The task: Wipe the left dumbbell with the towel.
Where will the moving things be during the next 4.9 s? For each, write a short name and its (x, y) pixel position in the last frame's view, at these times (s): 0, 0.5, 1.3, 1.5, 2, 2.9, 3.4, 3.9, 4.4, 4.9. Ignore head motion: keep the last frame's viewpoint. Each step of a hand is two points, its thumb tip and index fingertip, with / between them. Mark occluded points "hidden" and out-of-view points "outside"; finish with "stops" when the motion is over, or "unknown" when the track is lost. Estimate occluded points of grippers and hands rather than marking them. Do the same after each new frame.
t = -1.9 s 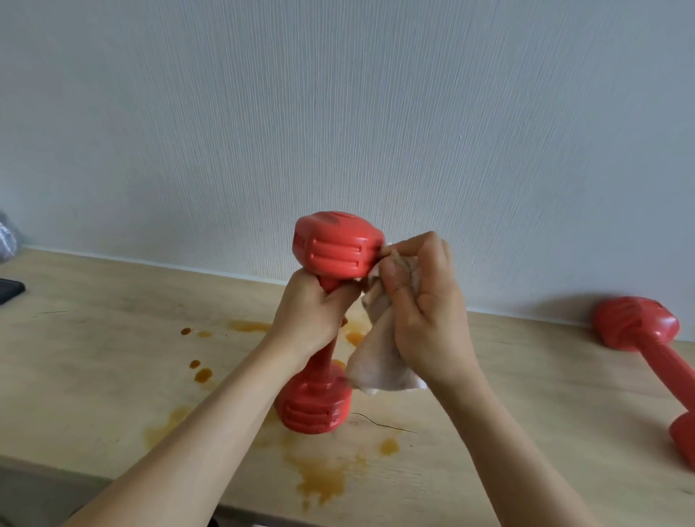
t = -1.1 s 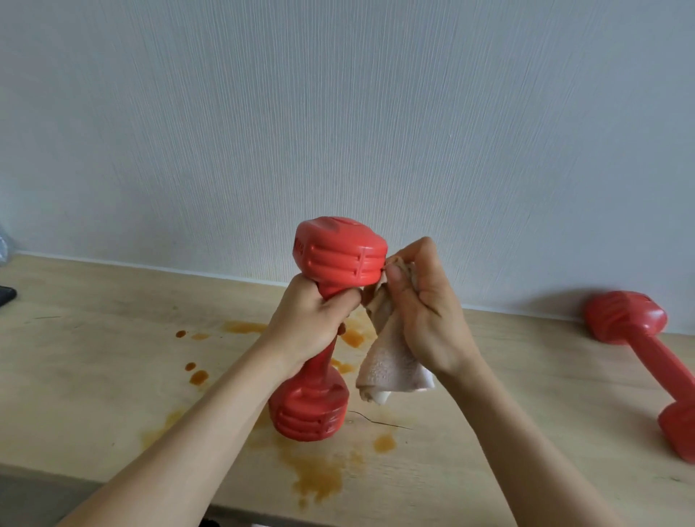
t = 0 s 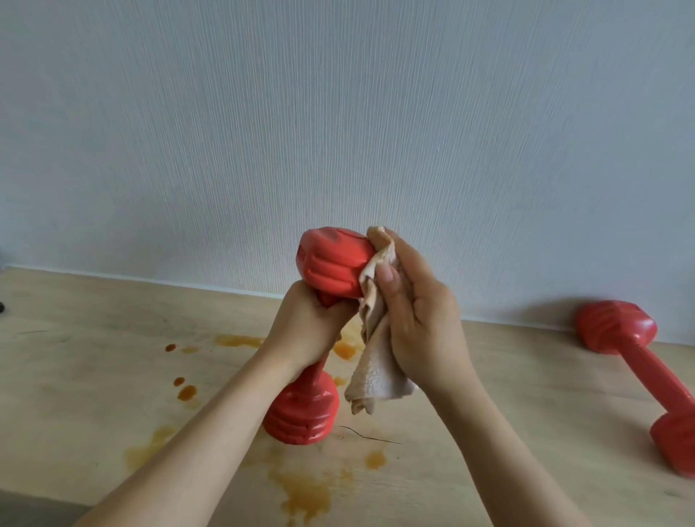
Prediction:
red dumbbell: (318, 340) (306, 338) (315, 341) (320, 344) (316, 340) (330, 351) (330, 352) (307, 342) (315, 341) (322, 344)
stained white towel: (378, 328) (379, 327) (367, 332) (387, 339) (368, 338) (406, 320) (408, 322) (341, 307) (386, 318) (382, 312)
left hand: (357, 297)/(355, 313) (338, 293)/(341, 301) (344, 286)/(335, 311) (348, 300)/(337, 317) (341, 287)/(329, 310) (374, 322)/(368, 331) (379, 317)/(355, 323) (338, 281)/(330, 311) (348, 297)/(345, 310) (356, 302)/(345, 321)
right hand: (380, 264)/(368, 229) (367, 281)/(360, 267) (362, 265)/(351, 267) (386, 266)/(376, 268) (365, 277)/(350, 274) (398, 232)/(377, 246) (408, 243)/(408, 251) (336, 259)/(346, 253) (381, 264)/(374, 261) (388, 231)/(390, 239)

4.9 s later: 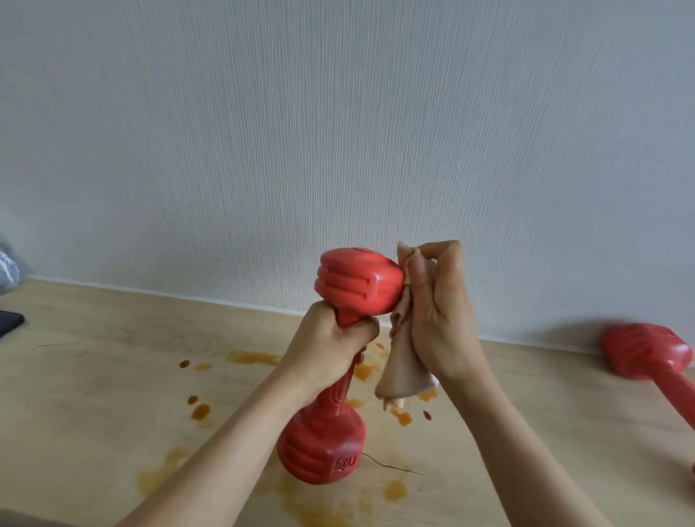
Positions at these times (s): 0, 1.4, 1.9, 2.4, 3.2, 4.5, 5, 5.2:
red dumbbell: (340, 366) (338, 370) (330, 368) (324, 363) (340, 370) (352, 375) (330, 363) (334, 365)
stained white towel: (405, 335) (404, 372) (400, 359) (375, 376) (411, 368) (424, 359) (385, 344) (390, 346)
left hand: (376, 323)/(364, 342) (389, 321)/(366, 335) (363, 319)/(340, 338) (352, 313)/(350, 337) (378, 323)/(361, 337) (399, 342)/(379, 348) (356, 311)/(351, 329) (362, 312)/(354, 333)
right hand: (410, 251)/(413, 260) (408, 279)/(388, 292) (399, 285)/(389, 297) (369, 303)/(363, 314) (405, 286)/(406, 297) (437, 267)/(402, 275) (380, 285)/(373, 285) (387, 288)/(382, 290)

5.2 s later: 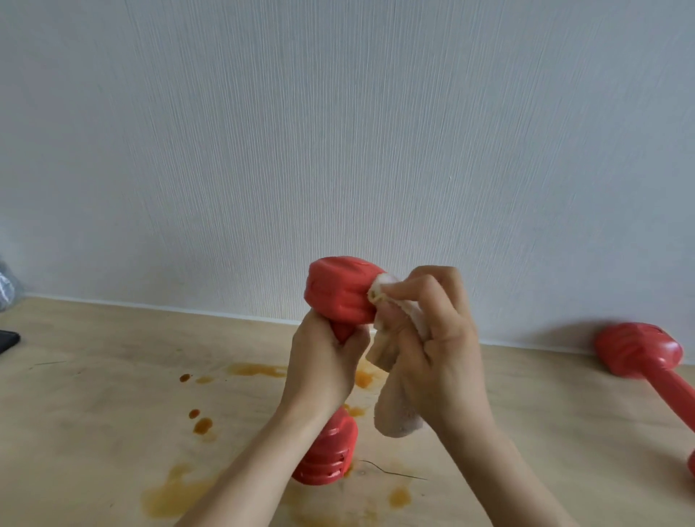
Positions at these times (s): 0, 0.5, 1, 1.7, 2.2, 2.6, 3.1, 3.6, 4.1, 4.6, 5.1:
red dumbbell: (336, 374) (329, 381) (329, 381) (315, 373) (307, 375) (317, 372) (329, 361) (339, 357) (332, 361) (326, 380) (328, 384)
stained white towel: (391, 353) (450, 342) (411, 356) (354, 312) (409, 333) (377, 346) (427, 355) (446, 368) (362, 296) (339, 302) (358, 315)
left hand: (361, 320)/(355, 341) (384, 338)/(357, 351) (386, 338)/(364, 343) (358, 332)/(337, 358) (381, 358)/(366, 350) (365, 338)/(356, 351) (383, 331)/(377, 336) (383, 315)/(363, 325) (364, 352)/(355, 325) (355, 362)/(348, 356) (356, 360)/(348, 353)
right hand: (385, 296)/(381, 298) (467, 254)/(470, 261) (382, 287)/(370, 266) (340, 299)/(333, 252) (360, 272)/(353, 296) (354, 287)/(331, 265) (412, 287)/(387, 289) (434, 295)/(414, 299) (349, 306)/(363, 236) (330, 314)/(326, 272) (341, 324)/(356, 264)

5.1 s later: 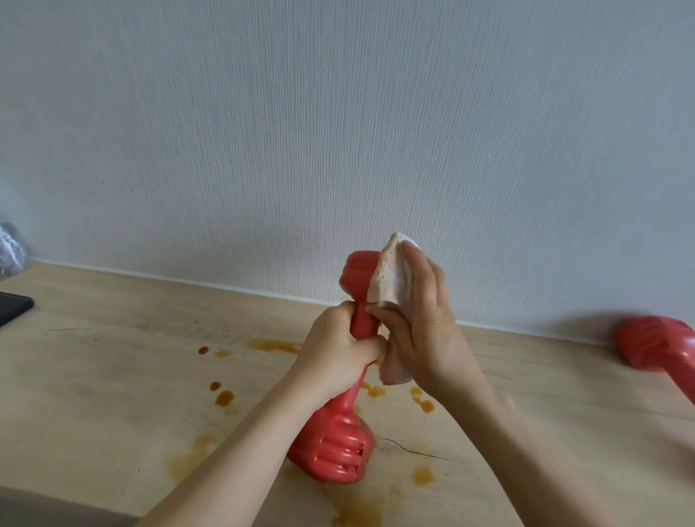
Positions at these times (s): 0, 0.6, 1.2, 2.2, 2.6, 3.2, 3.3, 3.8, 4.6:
red dumbbell: (354, 363) (362, 364) (369, 362) (399, 359) (396, 358) (398, 360) (401, 360) (399, 350) (383, 354)
stained white towel: (391, 296) (418, 313) (425, 317) (455, 303) (438, 295) (447, 296) (448, 295) (442, 289) (423, 290)
left hand: (383, 341)/(375, 333) (395, 346)/(399, 331) (401, 348)/(395, 333) (432, 354)/(429, 335) (416, 353)/(396, 327) (419, 379)/(413, 347) (430, 378)/(412, 347) (409, 381)/(405, 358) (397, 346)/(379, 335)
right hand: (372, 303)/(392, 243) (392, 310)/(429, 259) (407, 311)/(430, 258) (413, 313)/(449, 259) (395, 307)/(440, 251) (413, 317)/(449, 266) (407, 311)/(451, 259) (394, 299)/(457, 248) (381, 313)/(440, 256)

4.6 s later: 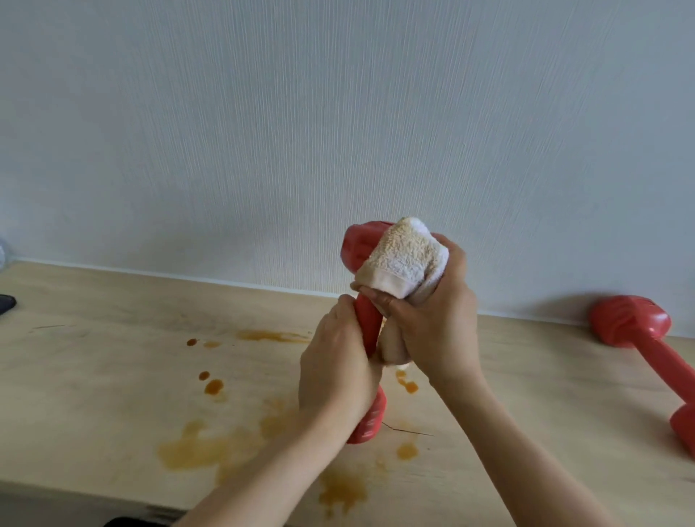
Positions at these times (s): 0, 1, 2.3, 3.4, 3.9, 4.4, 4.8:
red dumbbell: (366, 337) (368, 339) (355, 332) (443, 290) (489, 346) (506, 351) (457, 340)
stained white towel: (402, 274) (431, 322) (394, 323) (498, 382) (541, 285) (585, 291) (585, 310)
left hand: (380, 330)/(362, 319) (384, 365)/(377, 338) (380, 346)/(375, 327) (483, 328)/(470, 274) unknown
right hand: (363, 296)/(418, 241) (423, 272)/(416, 258) (392, 310)/(362, 303) (415, 323)/(424, 309) (512, 329)/(501, 298) (566, 292)/(568, 258) (603, 259)/(590, 249)

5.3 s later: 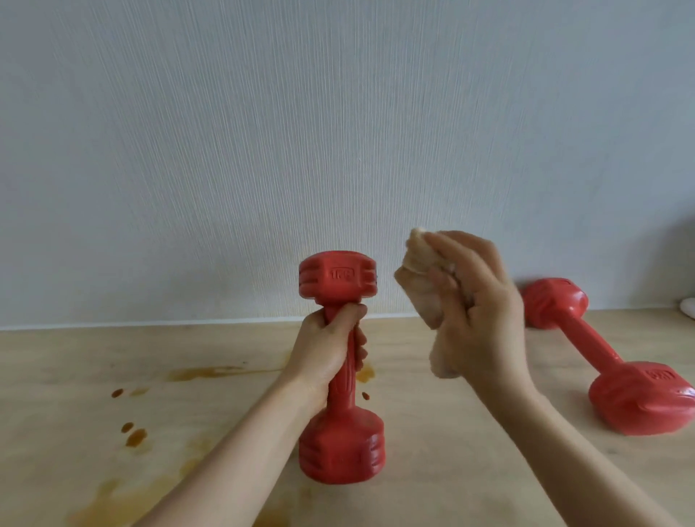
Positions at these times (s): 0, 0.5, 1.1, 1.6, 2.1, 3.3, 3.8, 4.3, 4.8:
red dumbbell: (341, 366) (342, 368) (336, 369) (341, 370) (335, 372) (326, 372) (326, 370) (325, 367) (318, 370)
stained white towel: (430, 296) (393, 332) (402, 334) (401, 344) (400, 348) (382, 349) (387, 351) (385, 357) (403, 327)
left hand: (367, 309)/(363, 326) (370, 322)/(371, 336) (363, 323)/(363, 341) (371, 325)/(372, 341) (362, 331)/(363, 345) (355, 334)/(351, 343) (351, 331)/(352, 337) (351, 332)/(349, 336) (348, 332)/(344, 337)
right hand: (433, 265)/(425, 236) (391, 285)/(373, 256) (392, 295)/(374, 279) (383, 271)/(377, 276) (381, 270)/(377, 281) (384, 292)/(373, 274) (383, 328)/(361, 287) (380, 297)/(365, 285) (403, 277)/(388, 261)

